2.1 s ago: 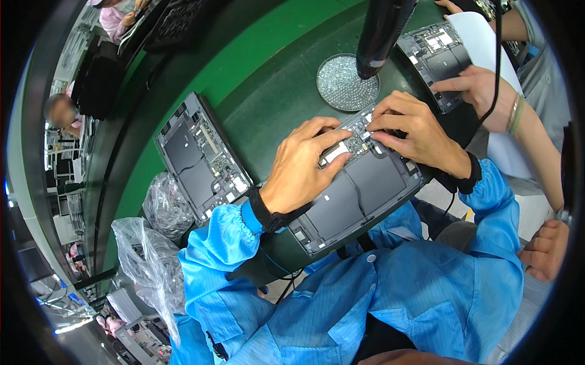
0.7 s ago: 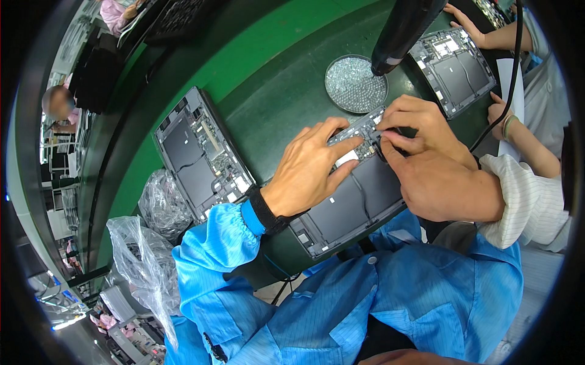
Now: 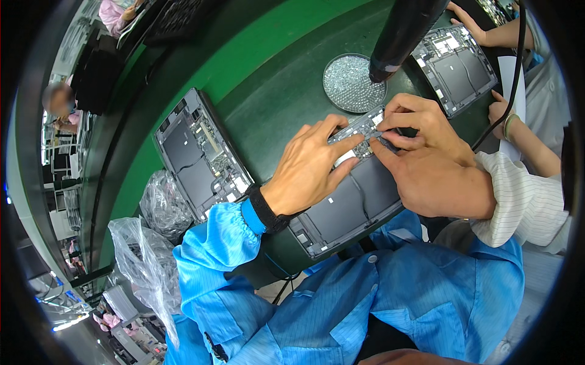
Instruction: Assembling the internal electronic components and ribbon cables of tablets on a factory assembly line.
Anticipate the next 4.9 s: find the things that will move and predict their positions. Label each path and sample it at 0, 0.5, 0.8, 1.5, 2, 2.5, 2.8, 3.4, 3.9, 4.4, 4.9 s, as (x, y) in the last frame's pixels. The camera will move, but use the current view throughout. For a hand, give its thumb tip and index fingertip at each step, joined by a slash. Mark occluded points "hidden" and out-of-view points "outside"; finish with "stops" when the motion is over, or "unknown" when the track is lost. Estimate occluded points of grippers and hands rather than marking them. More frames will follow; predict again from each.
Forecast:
left hand: (354, 166)/(361, 142) (354, 164)/(362, 142) (355, 163)/(363, 141) (368, 146)/(371, 139) (362, 148)/(362, 125) (360, 159)/(361, 135) (362, 162)/(364, 137) (367, 170)/(366, 139) (364, 168)/(366, 137) (364, 167)/(369, 139) (367, 174)/(369, 142)
right hand: (403, 154)/(388, 126) (393, 143)/(388, 129) (394, 141)/(393, 134) (388, 140)/(385, 127) (390, 136)/(386, 127) (389, 138)/(384, 129) (388, 139)/(383, 129) (391, 139)/(389, 127) (388, 140)/(388, 133) stops

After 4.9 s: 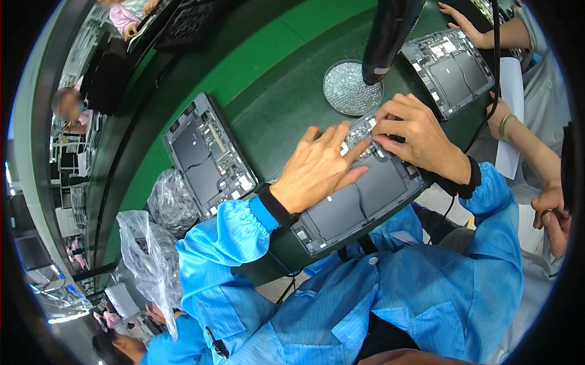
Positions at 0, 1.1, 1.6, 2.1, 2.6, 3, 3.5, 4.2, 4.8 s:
black electric screwdriver: (390, 31) (429, 22) (413, 28) (443, 28) (435, 33) (436, 65) (450, 89) (431, 73) (426, 74)
right hand: (382, 142)/(385, 136) (415, 24)/(390, 12) (447, 40)/(371, 15) (406, 217)/(400, 176) (368, 112)/(355, 86) (407, 83)/(383, 67) (423, 111)/(394, 85) (392, 96)/(375, 83) (387, 100)/(371, 86)

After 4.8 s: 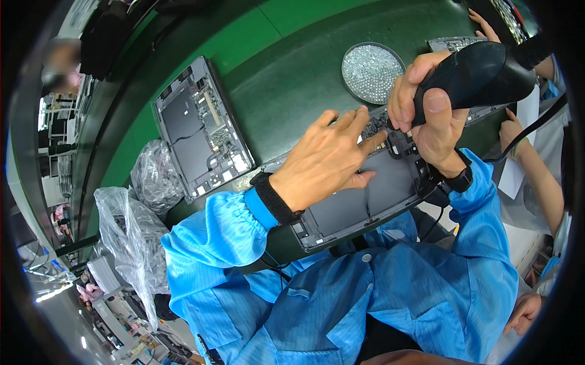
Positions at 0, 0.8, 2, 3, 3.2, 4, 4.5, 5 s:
black electric screwdriver: (473, 78) (467, 90) (506, 70) (484, 40) (466, 26) (445, 26) stops
right hand: (430, 95)/(409, 74) (415, 109)/(402, 88) (483, 77)/(448, 44) (443, 36)/(425, 27) (426, 26)/(416, 29) (407, 29)/(400, 33) (406, 29)/(400, 36) (417, 27)/(404, 16)

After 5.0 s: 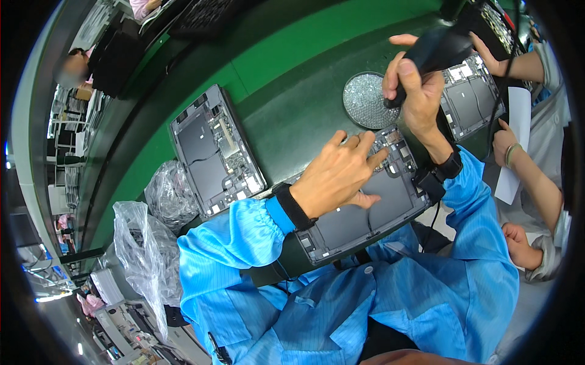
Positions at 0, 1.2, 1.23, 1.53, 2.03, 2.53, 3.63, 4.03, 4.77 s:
black electric screwdriver: (433, 53) (475, 90) (477, 90) (482, 91) (480, 86) (502, 101) (459, 51) (447, 55) (439, 59)
left hand: (373, 200)/(383, 154) (384, 168)/(385, 145) (386, 162)/(387, 145) (389, 154)/(386, 145) (389, 145)/(386, 140) (369, 145)/(368, 144) (360, 122)/(359, 103) (369, 166)/(366, 141) (371, 166)/(368, 142)
right hand: (404, 60)/(394, 49) (449, 97)/(431, 86) (451, 95)/(434, 84) (454, 94)/(441, 82) (451, 90)/(434, 78) (483, 99)/(461, 87) (427, 52)/(419, 50) (416, 60)/(407, 61) (408, 65)/(400, 67)

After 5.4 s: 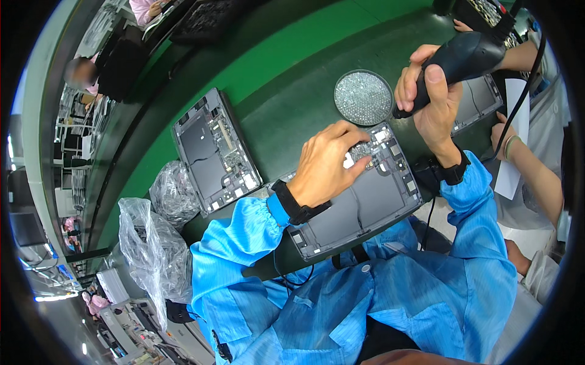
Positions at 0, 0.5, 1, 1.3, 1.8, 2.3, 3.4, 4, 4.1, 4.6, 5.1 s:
black electric screwdriver: (457, 62) (473, 83) (468, 91) (471, 96) (486, 95) (478, 85) (459, 51) (460, 53) (461, 54) (449, 50) (429, 46)
left hand: (366, 161)/(366, 140) (379, 139)/(373, 111) (383, 146)/(383, 103) (385, 145)/(385, 102) (380, 151)/(379, 144) (384, 153)/(382, 144) (361, 99)/(356, 95) (362, 144)/(364, 134) (362, 160)/(369, 147) (352, 168)/(378, 149) (350, 169)/(376, 150)
right hand: (430, 66)/(413, 58) (452, 95)/(427, 81) (446, 111)/(416, 94) (449, 115)/(422, 94) (462, 102)/(441, 84) (456, 91)/(438, 79) (387, 149)/(388, 148) (388, 145)/(385, 139) (401, 100)/(396, 92) (426, 55)/(409, 46) (399, 54)/(393, 54)

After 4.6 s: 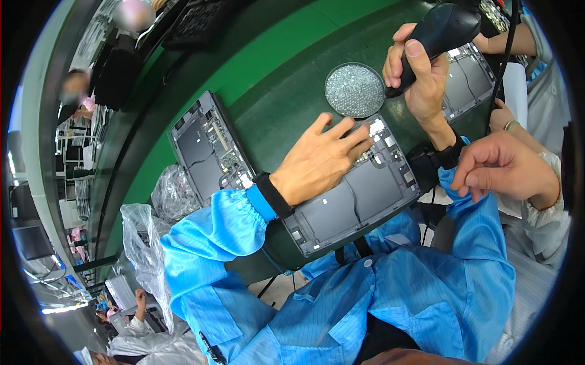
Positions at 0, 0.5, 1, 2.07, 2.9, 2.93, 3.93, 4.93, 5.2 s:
black electric screwdriver: (437, 36) (415, 34) (413, 35) (439, 39) (410, 36) (409, 36) (426, 35) (469, 74) (469, 89)
right hand: (413, 44)/(395, 36) (385, 45)/(379, 45) (382, 46)/(377, 45) (407, 45)/(394, 38) (379, 48)/(373, 48) (378, 48)/(372, 48) (395, 44)/(382, 35) (507, 50)/(461, 32) (520, 46)/(483, 35)

